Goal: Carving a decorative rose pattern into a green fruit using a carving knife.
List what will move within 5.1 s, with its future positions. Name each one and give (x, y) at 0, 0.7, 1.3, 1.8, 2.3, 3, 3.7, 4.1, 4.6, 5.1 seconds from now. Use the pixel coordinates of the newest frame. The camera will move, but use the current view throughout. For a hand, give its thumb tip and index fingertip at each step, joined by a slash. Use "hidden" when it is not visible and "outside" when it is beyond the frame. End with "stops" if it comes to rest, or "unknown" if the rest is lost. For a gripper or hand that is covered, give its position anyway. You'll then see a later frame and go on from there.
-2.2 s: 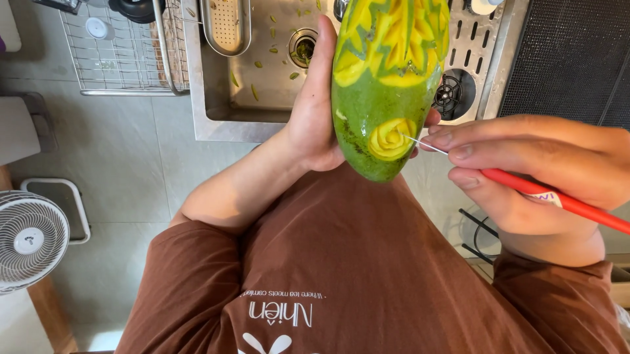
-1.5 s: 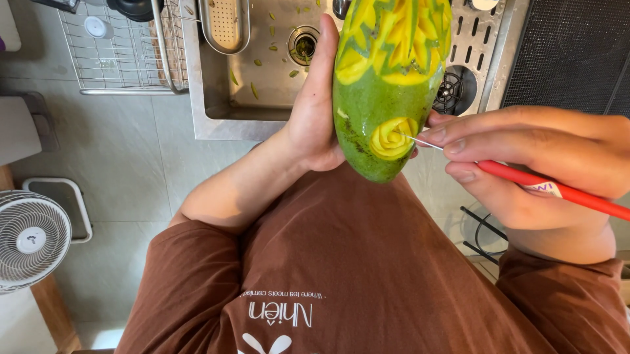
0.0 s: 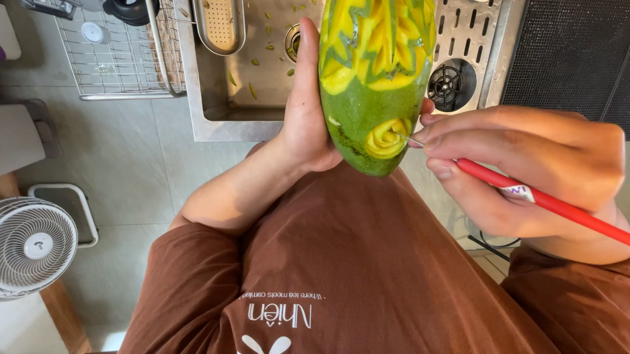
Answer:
carved green mango: (377, 71) (359, 69) (347, 70) (351, 74) (363, 77) (366, 80) (367, 85) (364, 88) (359, 88) (350, 87)
red-handled carving knife: (522, 192) (514, 194) (505, 191) (477, 233) (475, 228) (474, 228) (470, 232) (477, 229) stops
left hand: (298, 28)/(407, 29) (278, 36)/(389, 29) (271, 48)/(373, 19) (274, 41)/(388, 29) (288, 39)/(396, 24) (291, 37)/(402, 27) (291, 38)/(405, 33) (291, 39)/(406, 34) (283, 41)/(401, 32) (275, 44)/(396, 39)
right hand: (429, 158)/(435, 149) (425, 150)/(429, 147) (415, 147)/(424, 144) (418, 206)/(432, 199) (418, 200)/(430, 194) (415, 201)/(421, 188) (409, 191)/(415, 183) (411, 192)/(419, 183) (415, 196)/(421, 184) (414, 191)/(429, 189)

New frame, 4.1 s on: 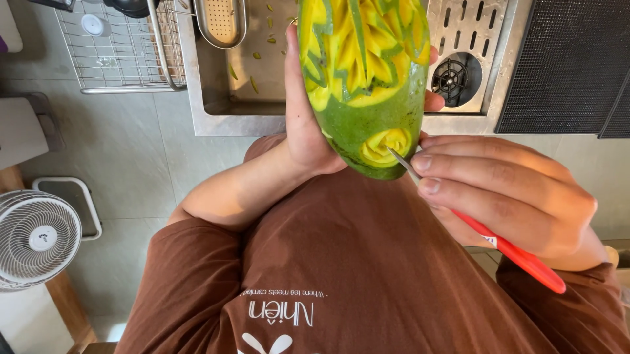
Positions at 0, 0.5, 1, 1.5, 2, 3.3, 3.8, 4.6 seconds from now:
carved green mango: (365, 79) (359, 79) (350, 79) (349, 76) (352, 74) (335, 53) (338, 55) (365, 120)
red-handled carving knife: (479, 228) (484, 228) (480, 226) (498, 209) (522, 147) (512, 137) (486, 73) (530, 186)
left hand: (288, 28)/(410, 21) (279, 30)/(404, 19) (272, 34)/(399, 27) (271, 37)/(397, 31) (273, 40)/(387, 19) (270, 38)/(333, 12) (294, 49)/(347, 17) (311, 86)/(364, 54)
right hand: (412, 188)/(420, 180) (416, 193)/(422, 181) (415, 188)/(430, 186) (434, 181)/(451, 178) (486, 154)/(484, 136) (475, 102)/(490, 99) (507, 82)/(500, 71) (461, 160)/(480, 153)

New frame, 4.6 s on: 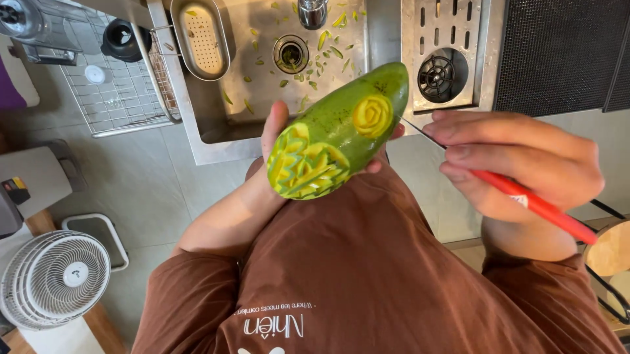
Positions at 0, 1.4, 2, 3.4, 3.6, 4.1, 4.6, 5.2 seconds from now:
carved green mango: (341, 132) (353, 146) (352, 148) (338, 140) (341, 137) (349, 147) (348, 157) (351, 158)
red-handled carving knife: (500, 183) (483, 197) (480, 204) (505, 137) (519, 169) (515, 192) (509, 186) (503, 186)
left hand: (284, 106)/(333, 69) (301, 138)/(379, 90) (299, 141)/(379, 89) (296, 132)/(350, 108) (295, 129)/(344, 113) (310, 132)/(376, 113) (311, 136)/(376, 118) (313, 137)/(379, 118)
right hand: (433, 163)/(449, 154) (431, 192)/(427, 172) (437, 197)/(423, 176) (458, 108)/(470, 101) (457, 153)/(473, 143) (430, 178)/(440, 165) (430, 183)/(433, 173) (430, 182)/(428, 171)

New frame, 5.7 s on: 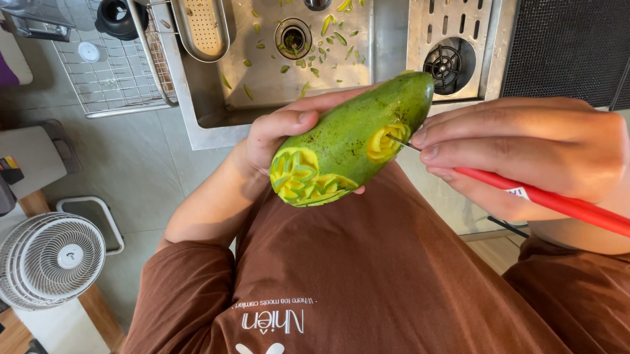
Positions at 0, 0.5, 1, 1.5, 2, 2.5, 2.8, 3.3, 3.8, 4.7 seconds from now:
carved green mango: (350, 142) (353, 138) (356, 134) (359, 130) (352, 130) (356, 135) stops
red-handled carving knife: (510, 187) (515, 183) (517, 184) (520, 175) (545, 197) (482, 204) (479, 208) (479, 215) (482, 217) (483, 220)
left hand: (310, 121)/(382, 96) (312, 119)/(378, 92) (312, 120)/(384, 85) (316, 126)/(383, 74) (309, 123)/(382, 77) (311, 122)/(380, 86) (314, 124)/(383, 85) stops
right hand: (426, 164)/(425, 154) (436, 156)/(432, 151) (440, 153)/(435, 147) (435, 140)/(437, 134) (456, 164)/(467, 153) (426, 175)/(436, 177) (425, 179)/(432, 177) (427, 194)/(426, 180) (437, 198)/(425, 173) (434, 200)/(432, 179)

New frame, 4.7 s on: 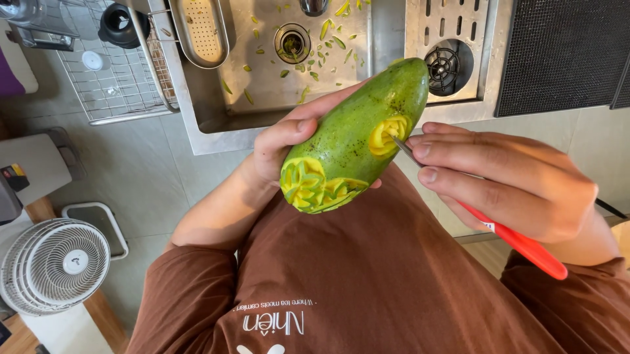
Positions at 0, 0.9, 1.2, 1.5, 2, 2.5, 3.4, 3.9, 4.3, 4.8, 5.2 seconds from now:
carved green mango: (355, 137) (331, 104) (334, 100) (334, 101) (346, 99) (334, 98) (305, 102) (294, 83) (296, 86) (301, 78) (312, 74)
red-handled carving knife: (478, 214) (483, 154) (458, 164) (459, 143) (458, 112) (457, 119) (381, 70) (371, 58) (356, 46) (387, 62) (497, 86)
left hand: (310, 128)/(380, 87) (280, 84)/(358, 73) (284, 94)/(350, 62) (283, 74)/(351, 63) (310, 79)/(346, 69) (293, 63)/(351, 68) (260, 76)/(313, 74) (248, 63)/(302, 56) (253, 57)/(308, 55) (256, 48)/(308, 49) (274, 45)/(320, 46)
right hand: (430, 197)/(427, 177) (450, 141)/(461, 125) (425, 156)/(437, 139) (439, 132)/(440, 115) (452, 104)/(445, 90) (445, 112)/(448, 85) (338, 92)/(354, 49) (347, 60)/(358, 57) (327, 49)/(340, 42) (369, 58)/(377, 41) (491, 67)/(492, 56)

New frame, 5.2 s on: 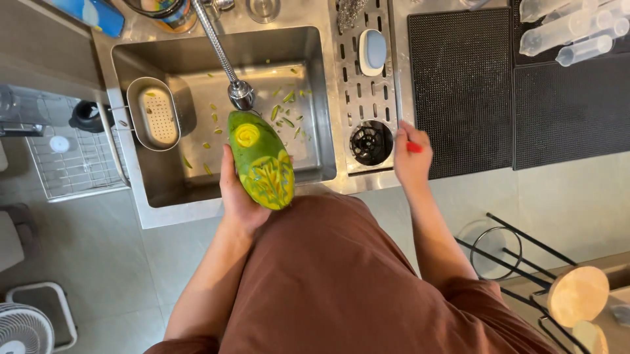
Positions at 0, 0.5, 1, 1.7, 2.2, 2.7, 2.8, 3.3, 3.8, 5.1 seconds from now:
red-handled carving knife: (409, 145) (428, 124) (403, 109) (405, 115) stops
left hand: (223, 143)/(263, 136) (213, 144)/(251, 138) (220, 147)/(264, 143) (225, 148)/(265, 136) (224, 151)/(265, 139) (223, 153)/(264, 140) (223, 154)/(264, 140) (224, 157)/(266, 141) (227, 161)/(266, 143) (223, 156)/(265, 138)
right hand: (401, 132)/(399, 124) (431, 108)/(421, 115) (395, 102)/(395, 104) (395, 108)/(397, 105) (394, 110)/(396, 107) (394, 110)/(396, 108) (394, 110)/(395, 107) (394, 110)/(396, 108) stops

